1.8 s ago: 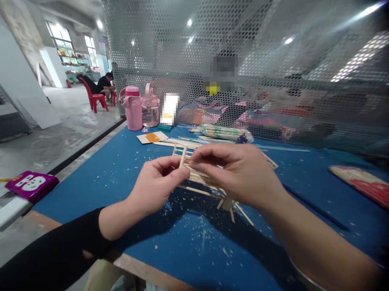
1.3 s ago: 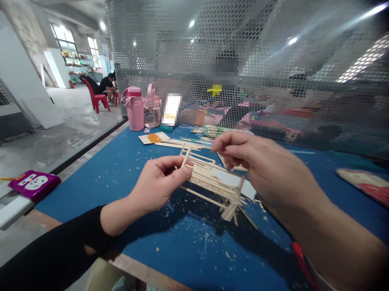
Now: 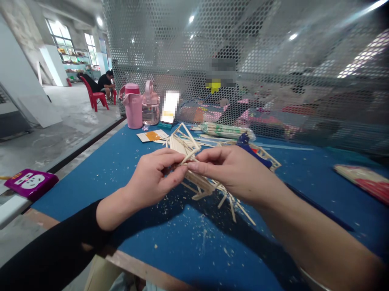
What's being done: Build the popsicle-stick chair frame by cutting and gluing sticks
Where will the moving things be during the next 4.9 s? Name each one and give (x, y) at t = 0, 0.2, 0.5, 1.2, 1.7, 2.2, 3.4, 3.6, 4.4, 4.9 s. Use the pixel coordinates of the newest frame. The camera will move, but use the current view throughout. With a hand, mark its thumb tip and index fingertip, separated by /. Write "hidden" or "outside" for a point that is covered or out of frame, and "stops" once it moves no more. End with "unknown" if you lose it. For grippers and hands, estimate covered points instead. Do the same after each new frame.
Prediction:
wooden stick chair frame: (191, 162) (194, 164) (197, 167) (195, 168) (196, 170) (195, 172) (193, 171) (192, 170) (178, 154) (179, 159)
left hand: (187, 168)/(191, 166) (187, 169)/(193, 161) (189, 169)/(192, 164) (189, 166)/(195, 161) (190, 165)/(193, 163) (192, 163)/(193, 165) (186, 152)/(187, 160) (184, 148)/(185, 157) (167, 139)/(168, 142) (172, 142)/(174, 149)
right hand: (182, 168)/(192, 173) (184, 163)/(196, 169) (186, 168)/(195, 173) (186, 166)/(193, 171) (185, 166)/(190, 170) (184, 167)/(189, 172) (201, 156)/(204, 156) (197, 156)/(200, 155) (210, 163)/(210, 169) (211, 165)/(207, 171)

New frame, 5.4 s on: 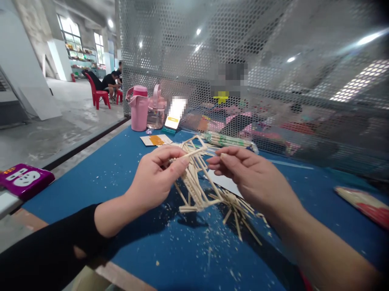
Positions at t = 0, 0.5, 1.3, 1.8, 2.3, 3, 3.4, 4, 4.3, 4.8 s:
wooden stick chair frame: (194, 178) (196, 180) (196, 181) (198, 180) (199, 179) (197, 179) (197, 179) (200, 178) (200, 177) (208, 178)
left hand: (190, 156)/(192, 163) (192, 157)/(194, 164) (192, 158)/(195, 164) (193, 157)/(194, 163) (184, 151)/(195, 158) (189, 154)/(200, 152) (191, 154)/(201, 152) (191, 153)/(200, 151) (189, 152)/(199, 150) (189, 163)/(197, 151)
right hand: (216, 153)/(212, 154) (196, 156)/(196, 158) (191, 165)/(193, 157) (192, 160)/(218, 156) (193, 161)/(224, 158) (191, 160)/(224, 156) (191, 158)/(224, 157) (193, 158)/(225, 154) (196, 157)/(225, 152) (195, 162)/(219, 144)

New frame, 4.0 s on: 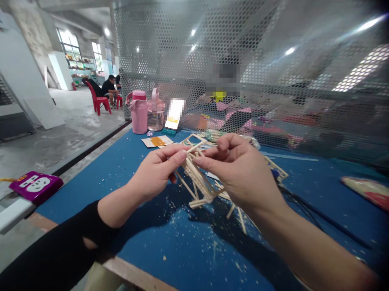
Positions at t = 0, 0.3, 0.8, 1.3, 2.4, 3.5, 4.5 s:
wooden stick chair frame: (199, 175) (199, 174) (207, 174) (203, 187) (203, 187) (188, 171) (196, 176)
left hand: (190, 152)/(199, 150) (188, 151)/(198, 148) (189, 161)/(196, 149) (182, 184)/(186, 172) (174, 173)/(179, 169) (166, 180)/(167, 182) (205, 204)/(196, 214)
right hand: (192, 156)/(222, 151) (195, 156)/(222, 149) (194, 160)/(216, 141) (182, 175)/(200, 153) (180, 174)/(198, 154) (168, 178)/(167, 179) (204, 215)/(201, 217)

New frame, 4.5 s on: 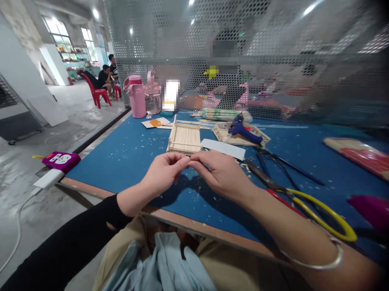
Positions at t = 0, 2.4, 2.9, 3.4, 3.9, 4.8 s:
wooden stick chair frame: (185, 137) (185, 134) (184, 136) (183, 136) (178, 139) (177, 134)
short wooden stick piece: hidden (147, 136) (159, 148) (164, 149) hidden hidden
left hand: (191, 156)/(186, 165) (148, 133)/(151, 141) (156, 145)/(160, 152) (162, 148)/(165, 154) (163, 148)/(163, 159) (227, 149)/(215, 155)
right hand: (190, 163)/(190, 167) (182, 146)/(173, 151) (175, 150)/(168, 153) (184, 140)/(175, 141) (191, 156)/(188, 161) unknown

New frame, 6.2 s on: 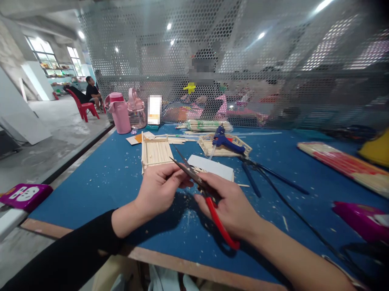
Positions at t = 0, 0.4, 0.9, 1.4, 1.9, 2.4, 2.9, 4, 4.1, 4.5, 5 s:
short wooden stick piece: hidden hidden hidden hidden hidden (197, 175) (199, 182) (187, 168) (188, 168) hidden hidden
red and yellow handled scissors: (205, 190) (207, 190) (205, 187) (206, 188) (205, 189) (221, 168) (224, 171) (205, 183) (205, 183) (205, 185) (207, 188)
left hand: (186, 170)/(194, 178) (186, 171)/(193, 176) (191, 164)/(190, 171) (193, 170)/(195, 181) (189, 170)/(192, 177) (196, 177)/(198, 179) (201, 184)/(203, 184) (193, 162)/(190, 169) (194, 163)/(191, 170) (196, 167)/(194, 177) (197, 172)/(198, 183)
right hand: (198, 194)/(187, 181) (208, 195)/(192, 184) (189, 194)/(187, 177) (187, 199)/(190, 179) (190, 196)/(189, 181) (199, 175)/(202, 166) (202, 176)/(206, 164) (188, 194)/(189, 173) (187, 195)/(188, 174) (188, 203)/(190, 173) (190, 213)/(190, 173)

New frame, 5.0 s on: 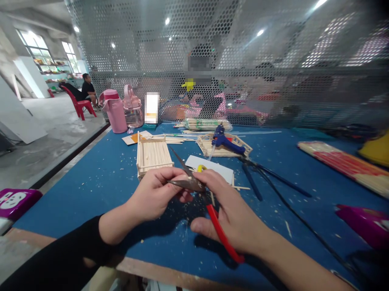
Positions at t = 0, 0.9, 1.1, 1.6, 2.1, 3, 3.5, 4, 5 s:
red and yellow handled scissors: (206, 195) (205, 193) (206, 194) (203, 191) (207, 196) (222, 177) (299, 230) (268, 206) (268, 206)
white rectangular sandpaper sheet: (210, 169) (210, 169) (210, 169) (210, 169) (210, 169) (210, 169) (210, 169) (210, 169) (206, 160)
left hand: (195, 179)/(196, 190) (196, 179)/(197, 185) (195, 177)/(193, 183) (192, 175)/(188, 180) (192, 178)/(190, 188) (194, 175)/(187, 176) (193, 180)/(190, 182) (194, 179)/(189, 183) (207, 186)/(198, 187)
right hand: (188, 223)/(188, 178) (190, 229)/(187, 180) (194, 220)/(187, 186) (191, 226)/(186, 181) (199, 236)/(187, 183) (206, 178)/(210, 163) (291, 229)/(305, 235) (233, 177)/(232, 175) (208, 163)/(211, 164)

